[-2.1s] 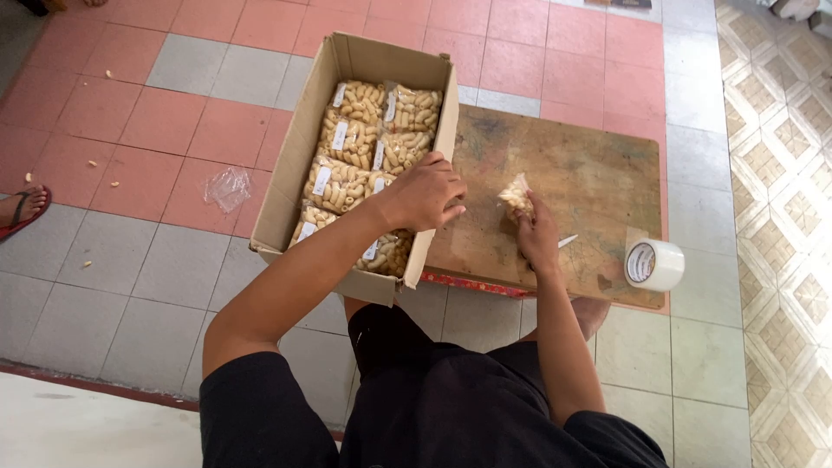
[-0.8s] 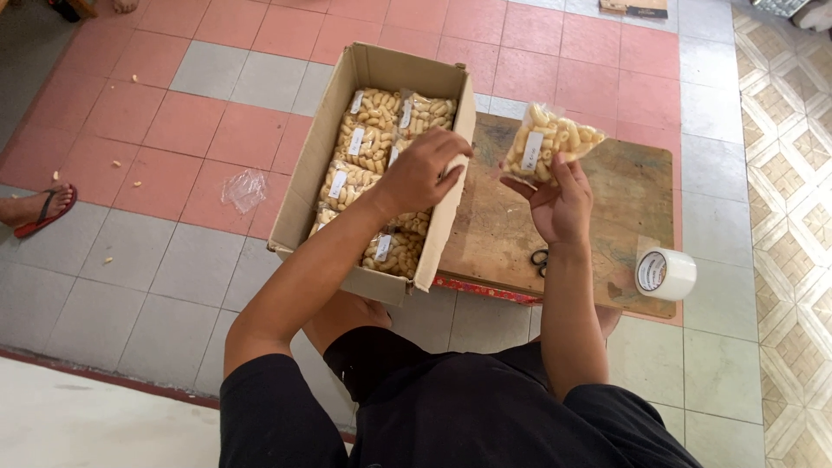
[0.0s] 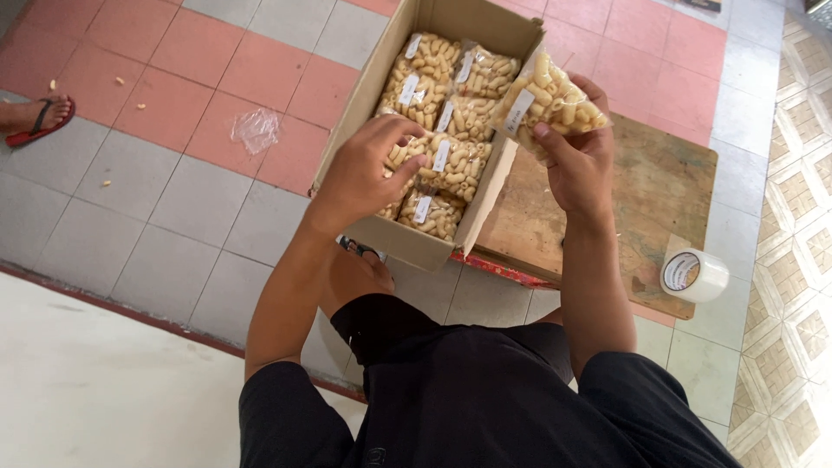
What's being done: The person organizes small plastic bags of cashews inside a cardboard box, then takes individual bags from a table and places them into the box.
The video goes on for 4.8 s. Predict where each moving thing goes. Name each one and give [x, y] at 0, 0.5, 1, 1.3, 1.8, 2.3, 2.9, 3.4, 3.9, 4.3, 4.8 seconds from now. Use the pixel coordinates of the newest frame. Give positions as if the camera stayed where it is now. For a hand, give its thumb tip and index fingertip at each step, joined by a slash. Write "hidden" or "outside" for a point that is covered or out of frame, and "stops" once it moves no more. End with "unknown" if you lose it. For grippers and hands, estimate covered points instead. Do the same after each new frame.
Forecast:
open cardboard box: [432, 124] [432, 124] [432, 124] [432, 124] [432, 124] [432, 124] [432, 124] [432, 124] [430, 129] outside outside
small plastic bag of cashews: [551, 104] [504, 125] [508, 122] [521, 132] [526, 128] [501, 92] [462, 119] [429, 207] outside stops
left hand: [426, 160]/[423, 137] [488, 152]/[476, 97] [503, 155]/[488, 93] [507, 167]/[505, 112] [505, 156]/[495, 111] [492, 120]/[472, 85] [425, 123]/[410, 85] [357, 139]/[345, 120] [363, 149]/[374, 96] [345, 8]/outside outside
right hand: [537, 128]/[569, 80] [499, 146]/[501, 103] [515, 137]/[532, 107] [523, 148]/[541, 117] [523, 156]/[578, 74] [506, 109]/[535, 53] [480, 109]/[470, 83] [433, 181]/[419, 169] [481, 127]/[505, 99] [552, 18]/[539, 29] outside

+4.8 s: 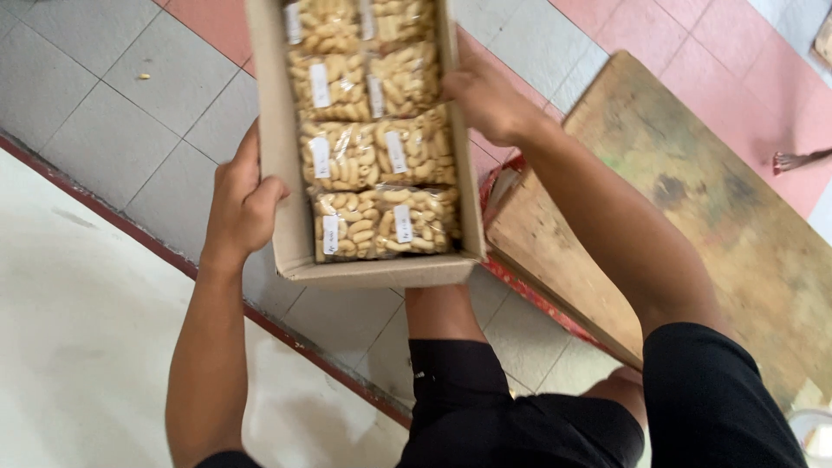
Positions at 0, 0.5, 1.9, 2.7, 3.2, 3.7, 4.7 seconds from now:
open cardboard box: [368, 117] [371, 74] [402, 101] [402, 106] [406, 87] [402, 62] [422, 210]
left hand: [274, 188]/[291, 119] [279, 134]/[294, 52] [336, 141]/[336, 102] [348, 150]/[339, 115] [347, 137]/[335, 53] [342, 110]/[338, 73] [359, 191]/[368, 173]
right hand: [433, 79]/[415, 54] [430, 62]/outside [458, 124]/[467, 49] [476, 118]/[468, 56] [477, 141]/[488, 103] [483, 110]/[478, 10] [481, 186]/[475, 160]

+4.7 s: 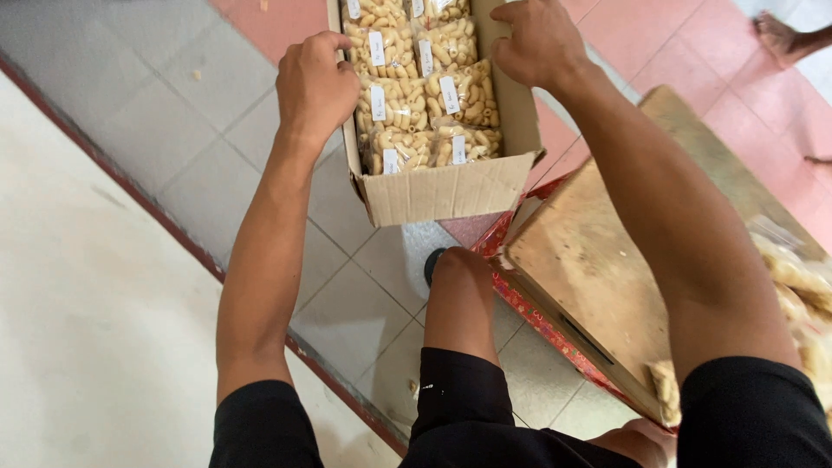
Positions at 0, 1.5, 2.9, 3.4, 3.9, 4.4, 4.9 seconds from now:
open cardboard box: [432, 91] [439, 83] [424, 74] stops
small plastic bag of cashews: hidden hidden hidden [701, 140] [689, 123] [722, 107] [766, 129]
small plastic bag of cashews: hidden hidden [572, 154] [572, 154] [576, 146] [570, 147] [584, 126]
left hand: [341, 66]/[349, 41] [361, 71]/[379, 53] [594, 132]/[584, 129] [595, 100]/[604, 87] [562, 132]/[573, 96] [550, 109]/[559, 112] [591, 83]/[587, 86]
right hand: [509, 43]/[496, 10] [498, 102]/[498, 86] [688, 139]/[700, 123] [740, 145]/[757, 133] [673, 135]/[707, 107] [731, 132]/[745, 125] [765, 145]/[781, 142]

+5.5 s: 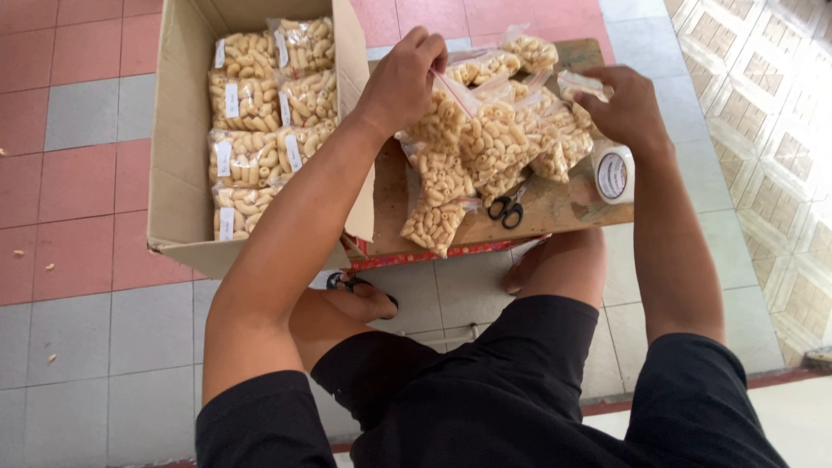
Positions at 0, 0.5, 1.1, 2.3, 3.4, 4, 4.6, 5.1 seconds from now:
small plastic bag of cashews: [582, 94] [595, 110] stops
small plastic bag of cashews: [441, 114] [455, 109] [458, 89] [451, 58] [472, 38] [450, 47] [458, 72] [454, 45]
left hand: [425, 67]/[439, 73] [447, 64]/[453, 73] [463, 51]/[441, 66] [449, 57]/[458, 36] [461, 45]/[455, 32] [448, 59]/[441, 46] [458, 91]/[450, 70] [456, 53]/[434, 33]
right hand: [575, 94]/[584, 71] [470, 109]/[478, 71] [506, 54]/[495, 53] [477, 62]/[456, 53] [487, 48]/[489, 42] [438, 92]/[476, 0] [456, 90]/[470, 12] [450, 54]/outside

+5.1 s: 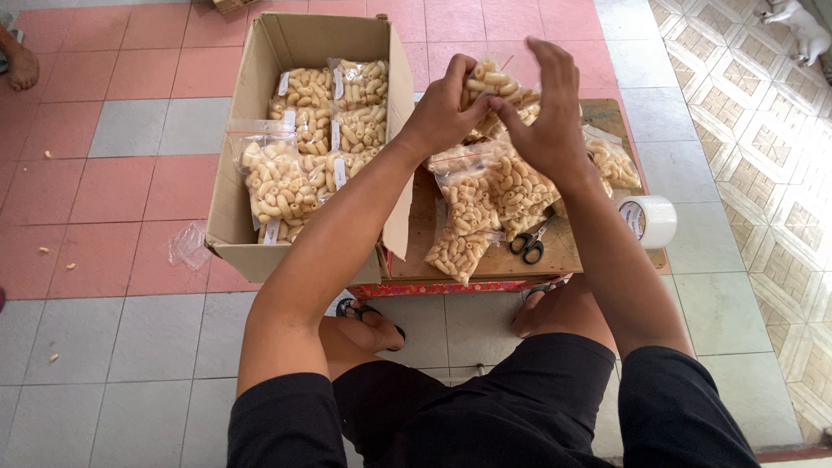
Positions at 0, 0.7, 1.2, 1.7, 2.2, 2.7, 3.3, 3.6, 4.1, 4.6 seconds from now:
small plastic bag of cashews: [495, 91] [472, 41] [345, 60] [347, 74] [337, 75] [346, 73] [355, 71] stops
small plastic bag of cashews: [276, 177] [276, 177] [276, 177] [274, 182] [251, 157] [325, 103] [515, 68] [508, 94] [499, 100] [494, 102]
left hand: [497, 98]/[479, 80] [375, 96]/[357, 80] [262, 151]/[264, 130] [261, 128]/[262, 130] [227, 111]/[239, 103] [307, 40]/[288, 26] [508, 26]/[506, 39] [504, 59]/[514, 67] [502, 71]/[512, 75] [500, 68]/[512, 78]
right hand: [492, 98]/[528, 41] [497, 17]/[509, 21] [341, 33]/[355, 45] [343, 83]/[338, 55] [327, 54]/[325, 39] [353, 56]/[362, 72] [526, 38]/[521, 28] [550, 59]/[543, 53] [535, 71]/[542, 71] [536, 68]/[547, 76]

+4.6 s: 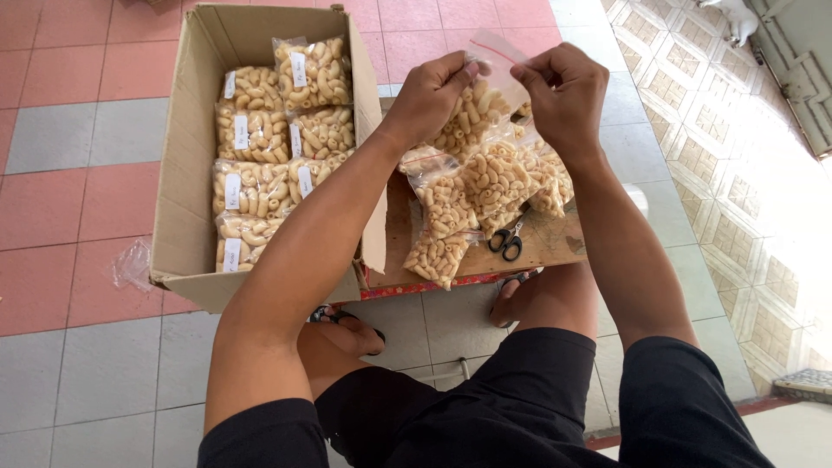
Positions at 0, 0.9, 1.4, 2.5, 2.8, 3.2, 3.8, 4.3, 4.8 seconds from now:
small plastic bag of cashews: [473, 104] [476, 96] [480, 108] [494, 100] [488, 104] [467, 90] [487, 55] [509, 79] [481, 98]
left hand: [475, 66]/[488, 76] [476, 58]/[485, 58] [483, 64]/[489, 70] [491, 90]/[488, 76] [494, 103]/[484, 92] [466, 79]/[466, 76] [463, 42]/[477, 54] [488, 85]/[483, 68] [485, 117]/[480, 92]
right hand: [511, 64]/[524, 73] [523, 63]/[526, 70] [520, 76]/[524, 79] [509, 69]/[514, 58] [498, 75]/[502, 43] [472, 87]/[467, 71] [483, 80]/[501, 36] [538, 60]/[524, 44] [486, 114]/[523, 33]

